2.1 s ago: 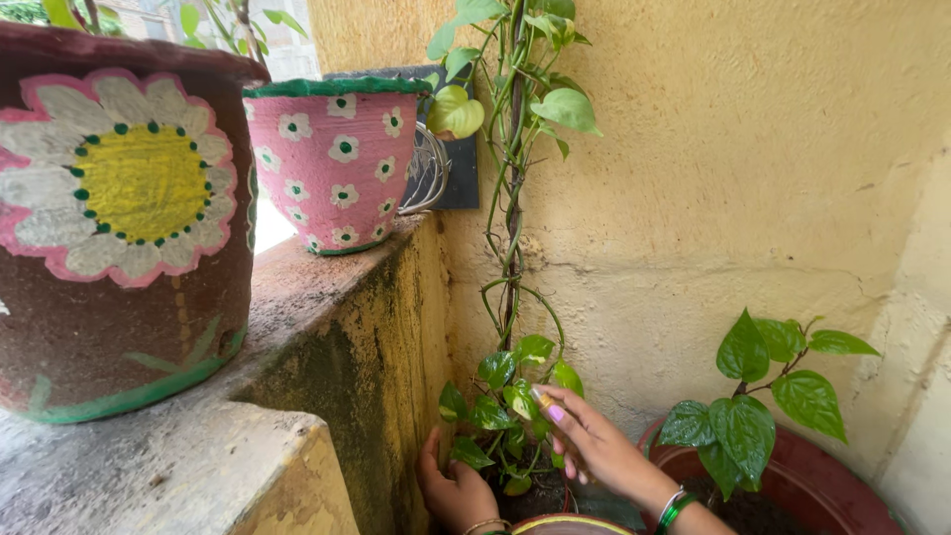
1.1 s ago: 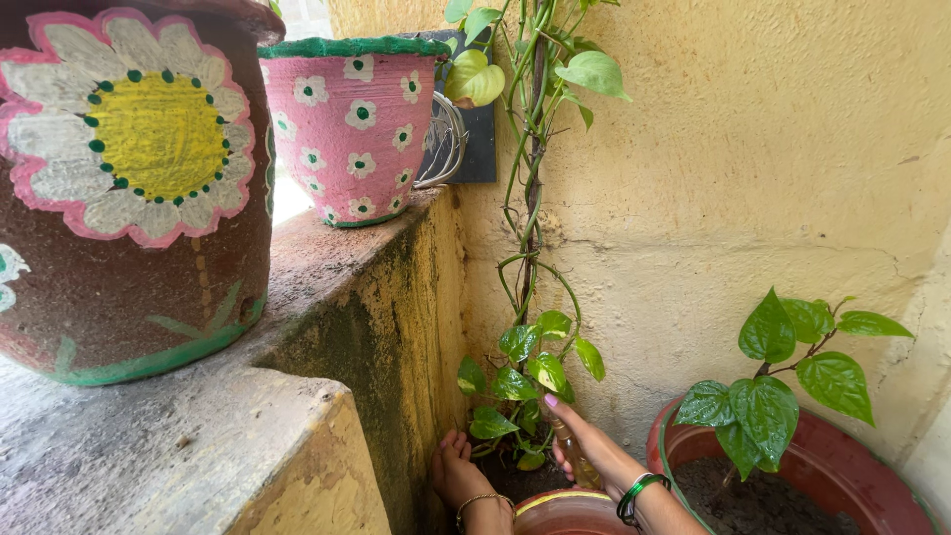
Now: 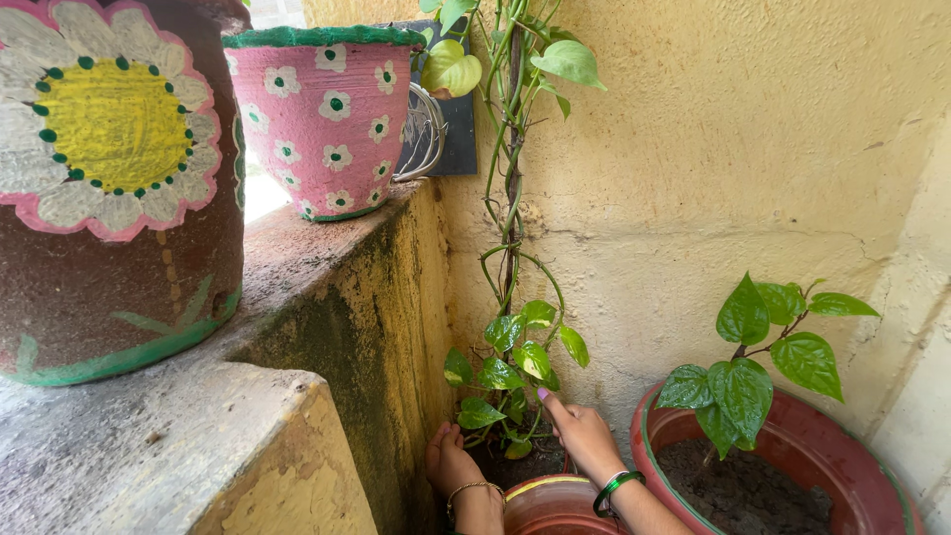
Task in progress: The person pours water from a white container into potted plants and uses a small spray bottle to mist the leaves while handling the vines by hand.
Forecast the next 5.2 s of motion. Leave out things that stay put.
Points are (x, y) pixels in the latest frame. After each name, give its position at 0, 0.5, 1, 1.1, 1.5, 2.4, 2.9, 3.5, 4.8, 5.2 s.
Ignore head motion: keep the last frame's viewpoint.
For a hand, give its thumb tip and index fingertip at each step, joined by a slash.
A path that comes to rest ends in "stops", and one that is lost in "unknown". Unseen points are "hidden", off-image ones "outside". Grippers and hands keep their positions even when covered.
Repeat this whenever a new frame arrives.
small amber spray bottle: hidden hidden hidden hidden (545, 432) (522, 440) (525, 438) (525, 436) hidden hidden
left hand: (447, 434)/(446, 423) (455, 436)/(450, 427) (429, 452)/(434, 437) (422, 458)/(439, 440) (415, 448)/(450, 448) (417, 445)/(469, 435) (417, 446)/(467, 437) (418, 444)/(469, 434) (421, 444)/(462, 432) (427, 439)/(465, 430)
right hand: (545, 395)/(560, 437) (546, 396)/(561, 440) (532, 412)/(557, 450) (526, 421)/(552, 444) (514, 427)/(540, 441) (494, 442)/(532, 453) (498, 436)/(530, 448) (497, 435)/(528, 449) (547, 409)/(570, 451) (545, 412)/(575, 455)

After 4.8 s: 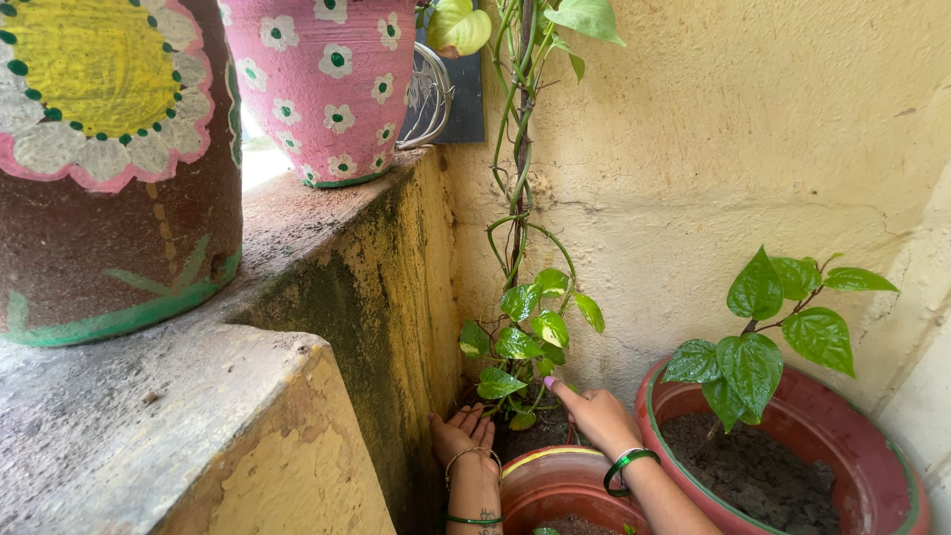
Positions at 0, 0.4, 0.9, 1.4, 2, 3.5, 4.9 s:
small amber spray bottle: hidden hidden hidden (574, 373) (566, 395) (566, 398) (559, 401)
right hand: (554, 385)/(576, 426) (552, 387)/(581, 430) (548, 388)/(577, 422) (567, 386)/(565, 351) (554, 405)/(548, 362) (563, 410)/(546, 363) (547, 404)/(541, 392)

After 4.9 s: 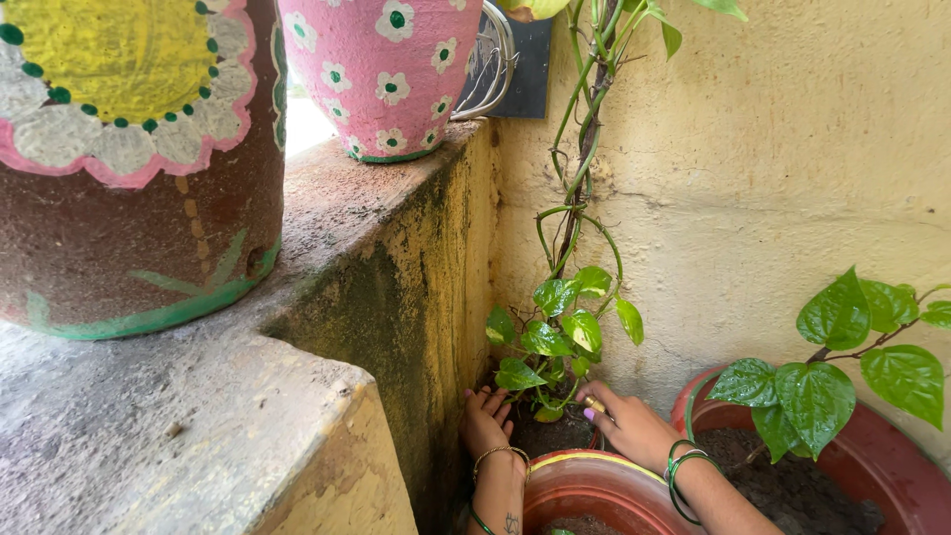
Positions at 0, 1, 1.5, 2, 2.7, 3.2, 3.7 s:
small amber spray bottle: (600, 409) (622, 420) (615, 416) (624, 408) (651, 522) outside outside
left hand: (467, 392)/(489, 386) (467, 392)/(488, 385) (467, 394)/(488, 386) (467, 396)/(486, 389) (665, 533)/(621, 441) outside outside
right hand: (587, 411)/(581, 397) (613, 398)/(597, 379) (606, 406)/(593, 398) (613, 402)/(599, 393) (642, 509)/(637, 477) outside/(715, 528) outside/(768, 524)

